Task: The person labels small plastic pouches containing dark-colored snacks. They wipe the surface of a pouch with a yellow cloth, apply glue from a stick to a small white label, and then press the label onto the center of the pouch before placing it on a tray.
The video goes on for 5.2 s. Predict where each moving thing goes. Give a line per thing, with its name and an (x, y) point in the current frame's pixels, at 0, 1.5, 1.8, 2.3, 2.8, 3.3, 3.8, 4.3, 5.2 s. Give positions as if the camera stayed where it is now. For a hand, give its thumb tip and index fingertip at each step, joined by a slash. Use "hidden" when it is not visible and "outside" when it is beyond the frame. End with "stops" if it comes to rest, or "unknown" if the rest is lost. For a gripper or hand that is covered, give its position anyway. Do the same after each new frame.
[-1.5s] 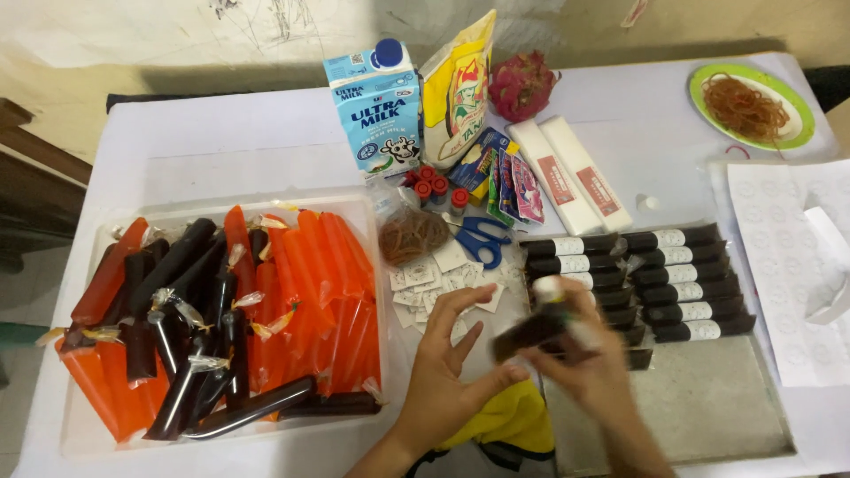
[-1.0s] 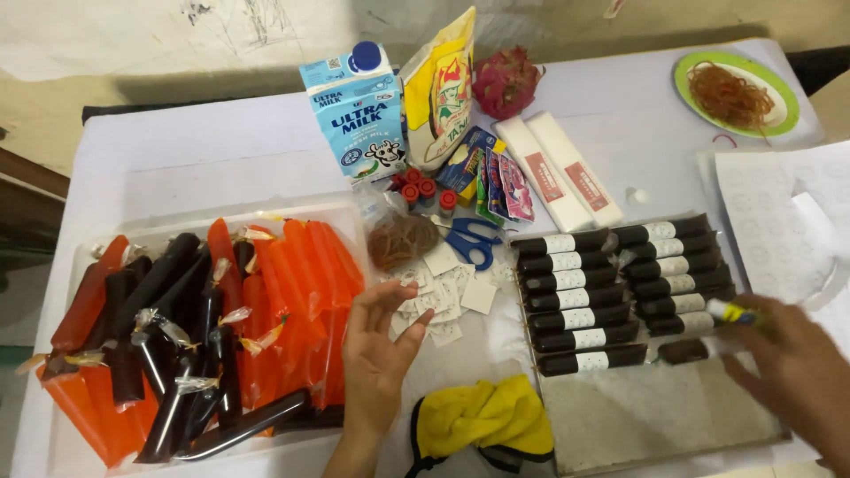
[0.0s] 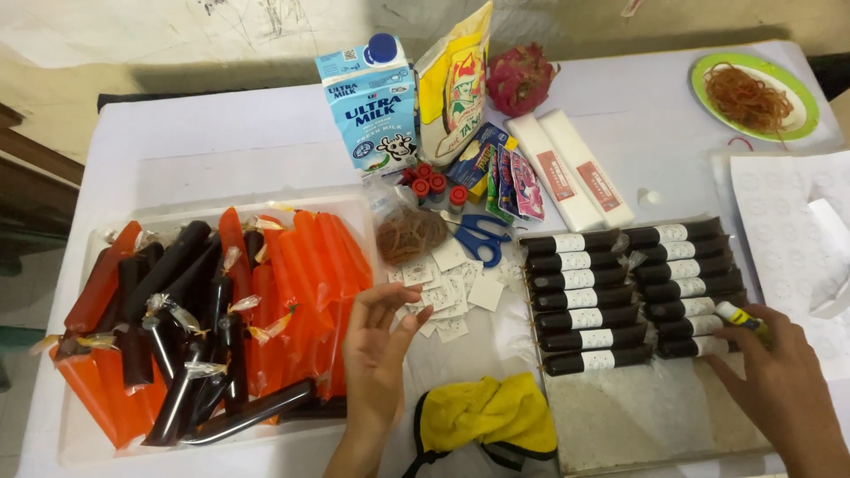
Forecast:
glue stick: (741, 319) (521, 324) (528, 329) (524, 326) (517, 336) (510, 339) (513, 330) stops
yellow and gray cloth: (486, 417) (486, 417) (486, 417) (486, 417) (486, 417) (486, 417) (486, 417) (467, 428) (480, 441)
left hand: (414, 316)/(403, 292) (401, 328)/(397, 313) (401, 328)/(400, 313) (402, 328)/(399, 313) (398, 327)/(396, 314) (322, 329)/(313, 322) (147, 363)/(123, 328) (160, 372)/(116, 362) (135, 344)/(129, 369)
right hand: (711, 362)/(725, 326) (510, 323)/(517, 291) (510, 325)/(521, 290) (506, 329)/(528, 305) (497, 348)/(520, 322) (500, 323)/(529, 320) (512, 323)/(531, 321) (481, 442)/(469, 401) outside/(527, 451)

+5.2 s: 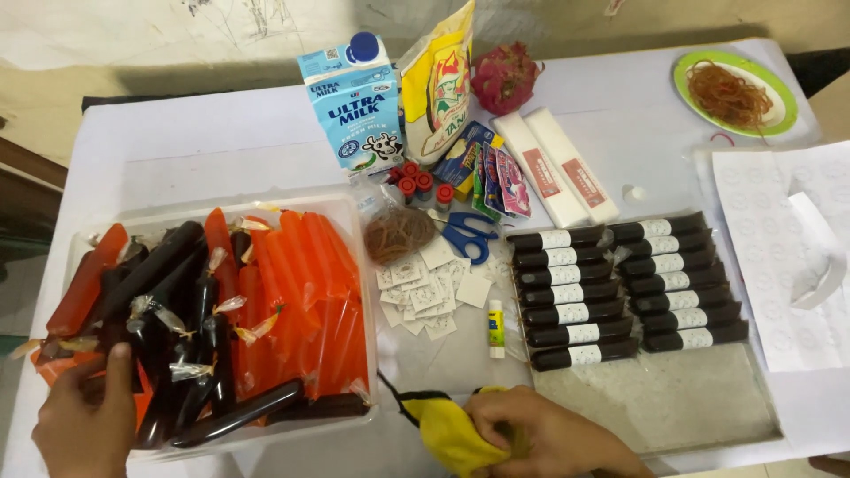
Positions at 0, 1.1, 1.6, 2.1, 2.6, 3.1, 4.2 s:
yellow and gray cloth: (460, 430) (492, 436) (512, 359) (478, 378) (483, 390) (487, 368) (503, 357)
dark unlabeled pouch: (116, 348) (45, 439) (397, 406) (402, 389) (404, 386) (407, 363) (396, 361)
left hand: (120, 346)/(115, 372) (95, 423)/(123, 456) (378, 438)/(387, 413) (388, 417)/(392, 387) (387, 414)/(395, 396) (393, 389)/(392, 387) (382, 391)/(390, 384)
right hand: (472, 471)/(512, 442) (479, 429)/(485, 419) (538, 324)/(516, 315) (490, 357)/(492, 324) (496, 351)/(498, 342) (495, 332)/(523, 323) (508, 312)/(515, 308)

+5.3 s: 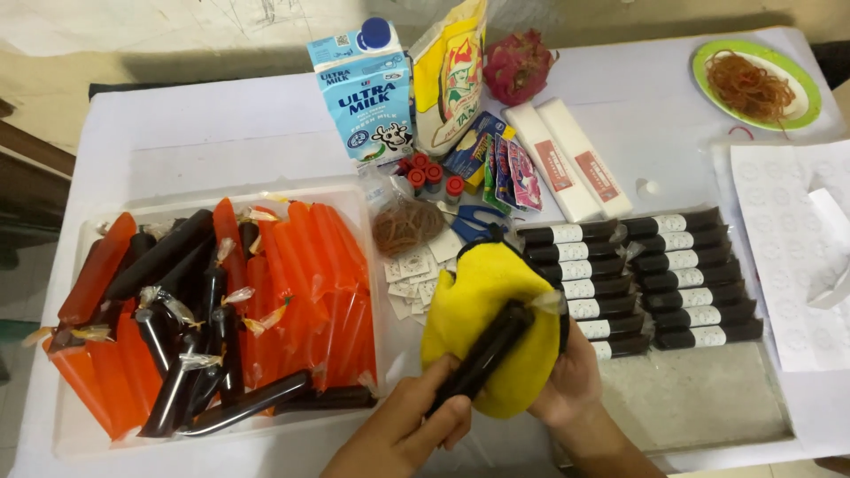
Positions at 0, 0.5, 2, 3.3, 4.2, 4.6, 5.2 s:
yellow and gray cloth: (491, 325) (498, 355) (468, 349) (490, 349) (502, 351) (483, 354) (478, 363)
dark unlabeled pouch: (481, 364) (488, 381) (492, 341) (516, 310) (526, 306) (512, 317) (513, 300)
left hand: (469, 398)/(480, 398) (466, 406)/(485, 424) (486, 401)/(478, 404) (421, 380)/(438, 392) (471, 350)/(449, 360) (475, 357)/(471, 314) (481, 377)/(468, 337)
right hand: (561, 314)/(520, 312) (537, 363)/(517, 354) (481, 363)/(476, 344) (542, 301)/(482, 286) (510, 341)/(540, 304) (491, 352)/(496, 319) (493, 355)/(483, 331)

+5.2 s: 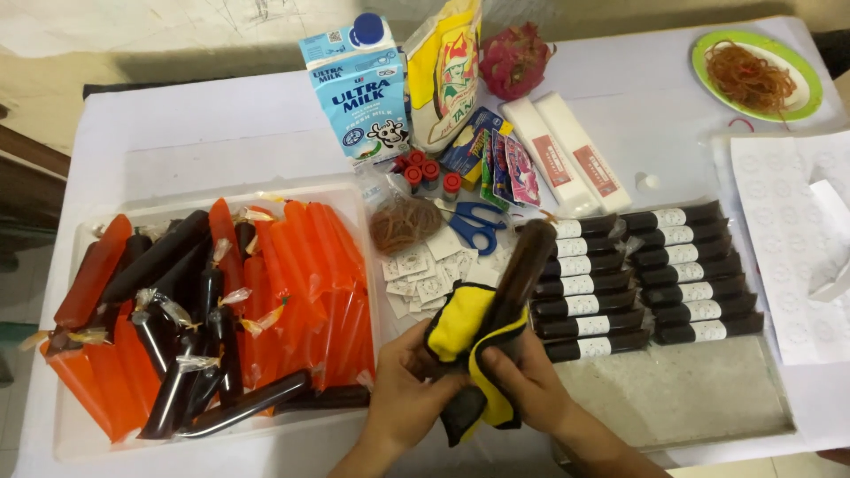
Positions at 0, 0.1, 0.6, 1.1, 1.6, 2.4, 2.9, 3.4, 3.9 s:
glue stick: hidden hidden hidden hidden hidden (508, 311) (508, 311) (502, 314) (537, 254)
yellow and gray cloth: (475, 358) (479, 355) (507, 370) (502, 349) (496, 357) (465, 394) (481, 395) (496, 396) (496, 396)
dark unlabeled pouch: (510, 295) (520, 297) (515, 298) (565, 271) (515, 290) (397, 337) (348, 315) (400, 313) (392, 311)
left hand: (479, 372)/(465, 332) (474, 373)/(471, 346) (461, 374)/(450, 295) (446, 385)/(474, 371) (486, 453)/(450, 350) (383, 339)/(412, 327) (364, 302)/(362, 289) (427, 316)/(417, 287) (414, 311)/(412, 286)
right hand: (492, 351)/(481, 327) (499, 347)/(494, 344) (539, 333)/(517, 307) (550, 319)/(525, 291) (537, 324)/(511, 308) (459, 396)/(443, 396) (474, 426)/(460, 364) (491, 333)/(501, 294) (510, 287)/(507, 270)

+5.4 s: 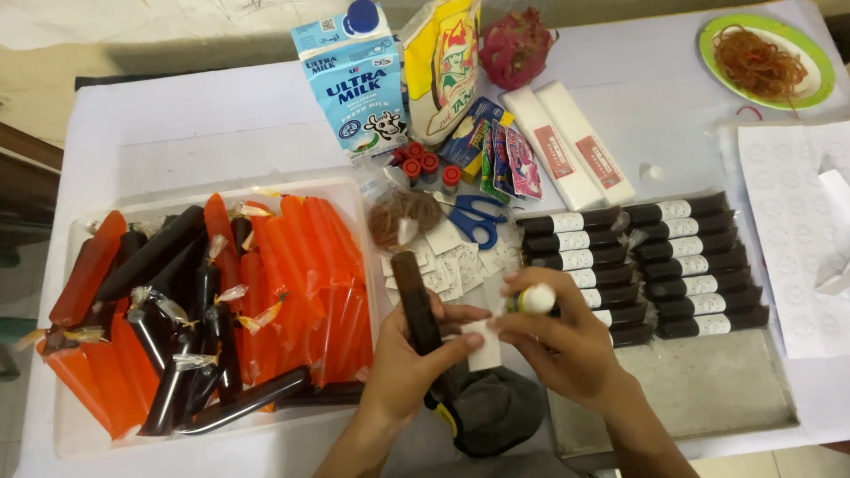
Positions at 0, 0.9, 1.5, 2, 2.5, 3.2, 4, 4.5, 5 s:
glue stick: (531, 301) (507, 280) (508, 282) (552, 271) (518, 312) (523, 308) (512, 324) (507, 312) (501, 326)
dark unlabeled pouch: (421, 319) (429, 324) (437, 330) (419, 329) (430, 327) (443, 336) (448, 335) (439, 329) (445, 333)
small white label: (482, 344) (485, 332) (481, 334) (464, 316) (474, 310) (477, 307) (484, 298) (474, 301) (482, 292)
left hand: (480, 340)/(443, 317) (481, 331)/(457, 310) (488, 335)/(496, 322) (457, 314)/(456, 326) (472, 314)/(483, 275) (476, 321)/(476, 277) (483, 323)/(482, 277) (478, 317)/(479, 266) (485, 321)/(477, 266)
right hand: (500, 330)/(495, 323) (500, 326)/(505, 326) (500, 325)/(502, 328) (547, 285)/(548, 251) (498, 318)/(503, 290) (503, 311)/(511, 286) (491, 329)/(496, 305) (491, 315)/(497, 295) (483, 329)/(488, 303)

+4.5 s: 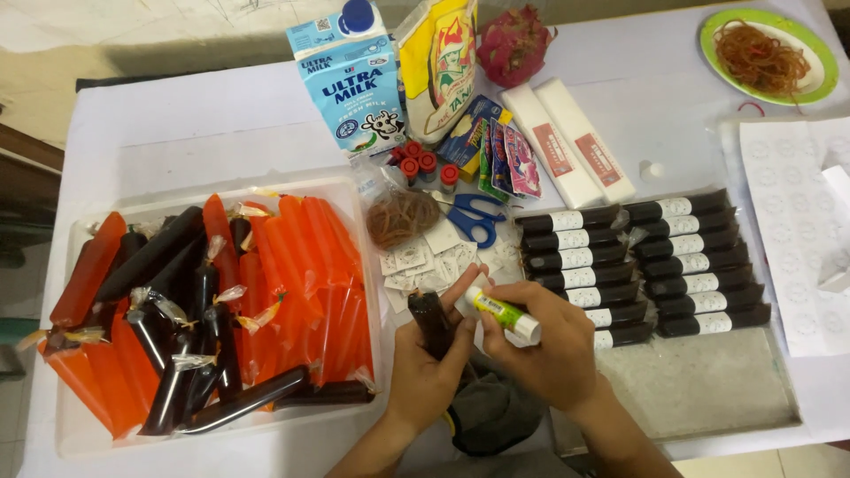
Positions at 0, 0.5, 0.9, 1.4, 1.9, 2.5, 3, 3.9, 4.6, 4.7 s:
glue stick: (502, 312) (496, 326) (543, 284) (520, 307) (508, 325) (509, 334) (508, 328) (508, 325) (541, 314) (549, 307)
dark unlabeled pouch: (436, 328) (442, 333) (431, 340) stops
left hand: (475, 317)/(476, 265) (482, 320)/(474, 265) (475, 325)/(472, 265) (476, 331)/(464, 264) (474, 337)/(468, 265) (474, 339)/(469, 266) (469, 337)/(460, 263) (470, 331)/(465, 262) (471, 341)/(468, 265) (472, 340)/(464, 264)
right hand: (488, 314)/(494, 294) (480, 328)/(485, 302) (545, 283)/(523, 280) (502, 314)/(508, 287) (490, 328)/(497, 304) (491, 337)/(494, 313) (491, 330)/(497, 306) (491, 329)/(495, 306) (526, 316)/(522, 295) (535, 309)/(530, 291)

